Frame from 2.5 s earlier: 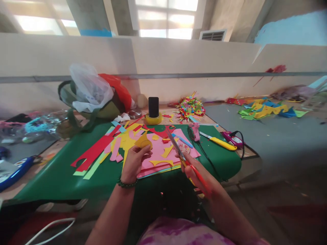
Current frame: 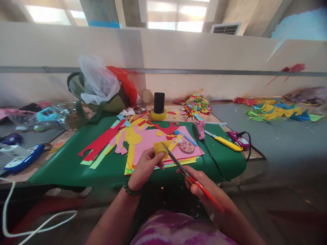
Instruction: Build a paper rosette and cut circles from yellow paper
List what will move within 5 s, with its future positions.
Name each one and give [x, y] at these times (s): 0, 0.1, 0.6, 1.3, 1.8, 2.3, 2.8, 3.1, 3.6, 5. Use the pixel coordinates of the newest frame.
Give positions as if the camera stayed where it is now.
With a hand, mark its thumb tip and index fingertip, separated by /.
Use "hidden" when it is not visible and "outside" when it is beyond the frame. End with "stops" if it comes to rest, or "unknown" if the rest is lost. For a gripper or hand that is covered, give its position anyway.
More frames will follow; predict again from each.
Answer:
small yellow paper piece: [161, 150] [161, 150] [161, 150] [160, 151] [159, 151] [158, 152] [159, 152] [159, 152] [158, 153] [156, 155]
left hand: [169, 152]/[167, 155] [168, 152]/[167, 155] [168, 153]/[167, 157] [167, 155]/[164, 160] [166, 155]/[164, 159] [167, 154]/[163, 159] [168, 154]/[164, 159] [168, 152]/[166, 157] [167, 154]/[166, 158] [164, 154]/[159, 160]
right hand: [194, 189]/[176, 176] [195, 190]/[176, 177] [194, 191]/[176, 177] [195, 191]/[176, 179] [194, 194]/[178, 180] [197, 195]/[176, 179] [193, 193]/[175, 178] [192, 194]/[175, 179] [193, 196]/[177, 181] [197, 202]/[179, 183]

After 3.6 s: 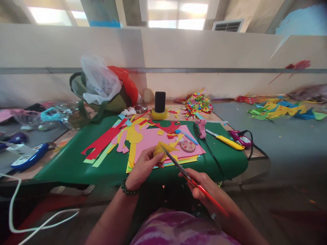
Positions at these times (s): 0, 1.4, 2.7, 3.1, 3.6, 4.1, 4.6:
scissors with red and yellow handles: [187, 176] [188, 177] [187, 177] [187, 177] [188, 177] [184, 175] [184, 168]
left hand: [168, 152]/[167, 157] [165, 152]/[160, 159] [166, 154]/[161, 161] [167, 155]/[162, 162] [164, 152]/[162, 158] [162, 151]/[158, 158] [162, 152]/[156, 158]
right hand: [194, 193]/[178, 179] [198, 199]/[180, 181] [200, 197]/[179, 182] [198, 197]/[179, 181] [195, 195]/[180, 181] [191, 193]/[175, 177] [185, 174]/[176, 171]

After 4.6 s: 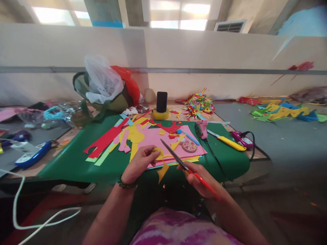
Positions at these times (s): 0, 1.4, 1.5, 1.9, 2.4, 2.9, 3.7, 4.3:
scissors with red and yellow handles: [186, 168] [229, 185] [231, 182] [241, 189] [255, 190] [214, 169] [183, 155] [188, 168]
small yellow paper piece: [158, 153] hidden hidden hidden hidden [165, 165] [151, 160] [149, 159]
yellow paper scrap strip: [176, 144] [182, 146] [182, 145] [186, 146] hidden hidden hidden hidden
left hand: [164, 151]/[158, 158] [177, 150]/[177, 155] [177, 152]/[177, 158] [183, 154]/[182, 159] [177, 168]/[177, 172] [164, 165]/[167, 168] [152, 158]/[153, 161] [152, 157]/[151, 160]
right hand: [187, 174]/[177, 170] [231, 195]/[212, 178] [232, 193]/[215, 176] [244, 197]/[222, 178] [251, 195]/[235, 179] [205, 170]/[203, 164] [177, 160]/[178, 155] [183, 169]/[184, 163]

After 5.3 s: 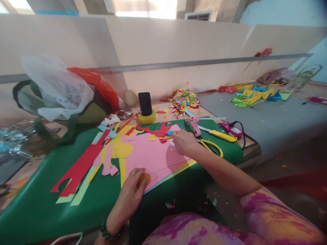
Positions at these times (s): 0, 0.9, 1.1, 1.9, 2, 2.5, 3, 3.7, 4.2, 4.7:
small yellow paper piece: [146, 179] [131, 175] [133, 174] [151, 164] [153, 161] [156, 152] [158, 155] stops
left hand: [148, 176]/[148, 179] [134, 170]/[137, 165] [136, 171]/[138, 164] [141, 160]/[141, 158] [153, 158]/[150, 159] [158, 150]/[156, 155] [162, 153]/[161, 162] [163, 155]/[161, 161] [163, 155]/[159, 162] [161, 151]/[156, 158]
right hand: [175, 142]/[174, 142] [154, 192]/[148, 175] [167, 234]/[155, 225] [156, 161]/[151, 153] [157, 159]/[153, 150] [159, 154]/[157, 157] [161, 153]/[161, 156] [160, 154]/[161, 149] [160, 153]/[164, 150] [162, 155]/[163, 150]

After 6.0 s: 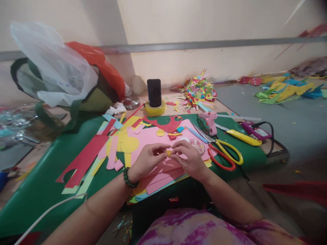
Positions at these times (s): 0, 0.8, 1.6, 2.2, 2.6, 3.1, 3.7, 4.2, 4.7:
left hand: [172, 154]/[171, 148] [170, 153]/[164, 136] [171, 155]/[166, 137] [172, 154]/[169, 151] [173, 154]/[172, 153] [173, 155]/[172, 154] [172, 154]/[170, 156] [176, 153]/[172, 156] [173, 155]/[173, 159]
right hand: [170, 155]/[170, 157] [168, 155]/[170, 159] [168, 154]/[173, 158] [173, 152]/[175, 153] [172, 153]/[174, 153] [173, 151]/[175, 152] [171, 153]/[174, 155] stops

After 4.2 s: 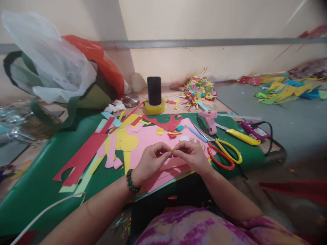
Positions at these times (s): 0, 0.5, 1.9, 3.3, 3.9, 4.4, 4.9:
small yellow paper piece: [172, 150] [171, 152] [170, 151] [170, 152] [170, 158] [164, 143] [163, 141]
left hand: [176, 152]/[172, 155] [173, 154]/[172, 157] [172, 151]/[168, 154] [175, 155]/[168, 157] [178, 163]/[170, 165] [168, 147]/[161, 146] [168, 146]/[160, 146]
right hand: [171, 152]/[173, 152] [169, 153]/[172, 154] [170, 152]/[170, 154] [201, 154]/[198, 149] [171, 157]/[171, 161] [218, 150]/[216, 139] unknown

